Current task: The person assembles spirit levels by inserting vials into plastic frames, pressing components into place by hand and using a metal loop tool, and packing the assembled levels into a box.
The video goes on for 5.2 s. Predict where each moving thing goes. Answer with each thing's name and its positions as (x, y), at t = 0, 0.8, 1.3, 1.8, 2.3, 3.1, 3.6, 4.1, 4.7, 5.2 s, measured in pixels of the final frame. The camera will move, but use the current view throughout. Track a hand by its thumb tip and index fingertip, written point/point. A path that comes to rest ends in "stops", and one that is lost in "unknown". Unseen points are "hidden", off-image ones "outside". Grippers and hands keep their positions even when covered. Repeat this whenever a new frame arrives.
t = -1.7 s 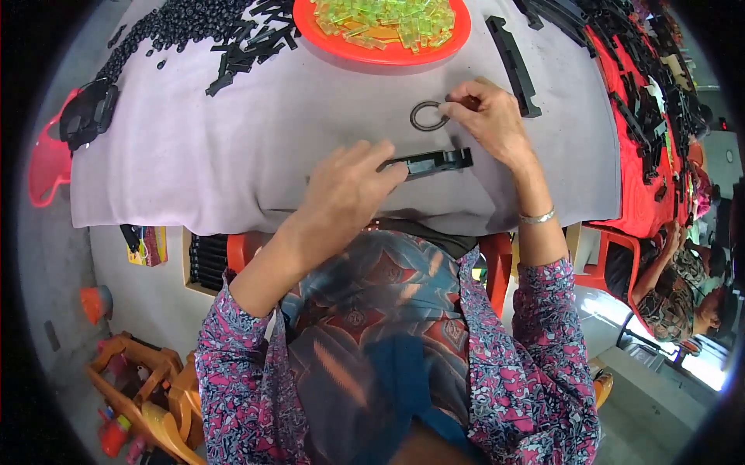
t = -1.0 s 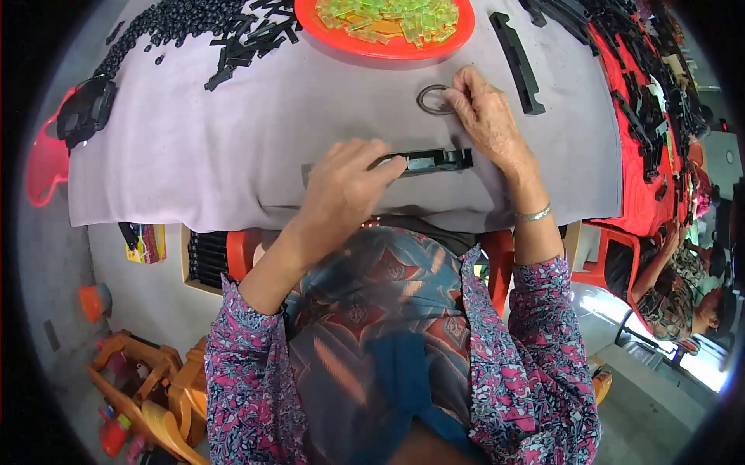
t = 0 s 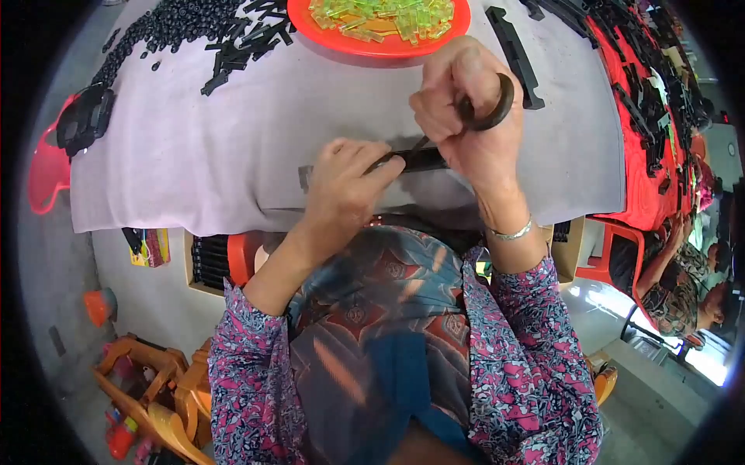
metal loop tool: (459, 119) (462, 126) (445, 132) (472, 124) (476, 122) (504, 113) (490, 115) (482, 115) (477, 123) (450, 118)
right hand: (466, 51)/(440, 91) (470, 85)/(455, 139) (445, 96)/(440, 144) (484, 81)/(470, 135) (496, 85)/(470, 132) (540, 78)/(501, 128) (518, 73)/(492, 126) (501, 73)/(481, 129) (496, 80)/(472, 135) (456, 75)/(447, 133)

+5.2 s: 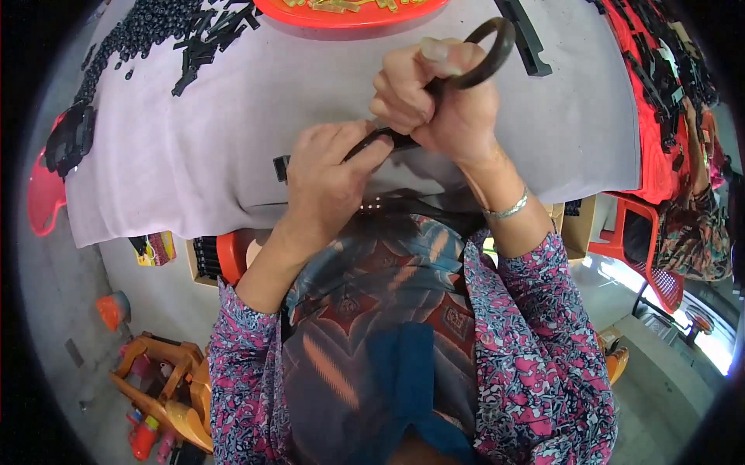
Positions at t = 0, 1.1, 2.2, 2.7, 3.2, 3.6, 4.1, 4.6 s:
black plastic spirit level frame: (364, 146) (368, 144) (368, 145) (370, 140) (372, 142) (372, 138) (358, 126) (343, 120)
metal loop tool: (435, 90) (461, 88) (465, 84) (466, 79) (503, 75) (534, 70) (460, 90) (417, 134)
left hand: (369, 158)/(386, 140) (374, 156)/(387, 141) (372, 157)/(383, 142) (368, 154)/(383, 135) (368, 157)/(380, 137) (363, 149)/(386, 114) (333, 120)/(339, 80) (356, 144)/(319, 87)
right hand: (437, 37)/(435, 108) (482, 41)/(460, 104) (483, 35)/(461, 99) (481, 36)/(463, 93) (529, 31)/(497, 90) (573, 31)/(536, 77) (468, 37)/(454, 104) (434, 66)/(415, 149)

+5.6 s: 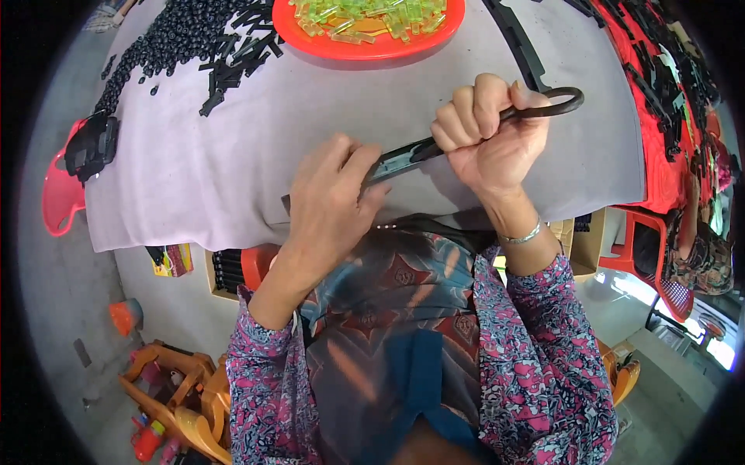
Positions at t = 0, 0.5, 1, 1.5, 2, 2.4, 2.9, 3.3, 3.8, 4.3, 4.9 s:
black plastic spirit level frame: (372, 172) (366, 172) (365, 172) (364, 171) (365, 172) (370, 171) (368, 171) (364, 172) (357, 177) (368, 177) (353, 160)
metal loop tool: (498, 120) (481, 120) (463, 121) (464, 119) (462, 118) (460, 112) (468, 108) (516, 95) (461, 112) stops
left hand: (377, 186)/(376, 154) (369, 186)/(374, 167) (369, 186)/(376, 171) (369, 186)/(379, 170) (370, 185)/(378, 170) (371, 184)/(380, 170) (373, 181)/(379, 168) (363, 190)/(361, 155) (361, 192)/(359, 164) (370, 195)/(361, 163) (357, 181)/(348, 153)

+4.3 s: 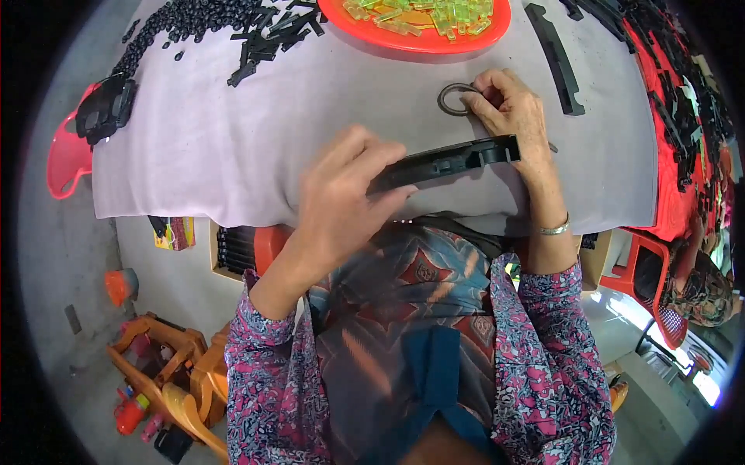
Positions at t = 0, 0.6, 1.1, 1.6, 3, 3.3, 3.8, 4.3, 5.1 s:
black plastic spirit level frame: (416, 170) (404, 150) (388, 158) (386, 161) (246, 108) (160, 126) (153, 142) (144, 148) (144, 148)
black plastic spirit level frame: (556, 57) (556, 57) (556, 57) (556, 57) (556, 57) (556, 57) (558, 56) (576, 41) (398, 132)
left hand: (400, 188)/(397, 155) (386, 172)/(382, 143) (389, 173)/(388, 145) (394, 173)/(392, 146) (278, 122)/(261, 92) (172, 135)/(155, 127) (158, 152)/(134, 143) (300, 137)/(285, 101) (360, 152)/(350, 118)
right hand: (468, 96)/(481, 95) (463, 118)/(467, 116) (414, 172)/(423, 161) (423, 172)/(424, 154) (409, 188)/(407, 174) (420, 170)/(421, 162) (559, 83)/(579, 76) (567, 84)/(581, 81) (449, 152)/(449, 137)

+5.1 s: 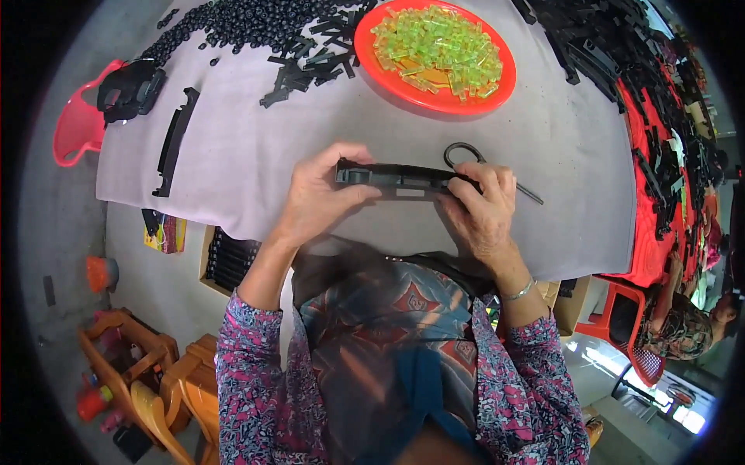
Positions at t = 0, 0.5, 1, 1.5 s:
black plastic spirit level frame: (413, 178) (419, 182) (436, 176) (415, 145)
left hand: (372, 190)/(369, 158) (368, 197)/(379, 170) (394, 216)/(406, 184) (427, 250)/(447, 229)
right hand: (448, 200)/(450, 186) (455, 196)/(455, 184) (442, 212)/(446, 190) (434, 195)/(434, 176)

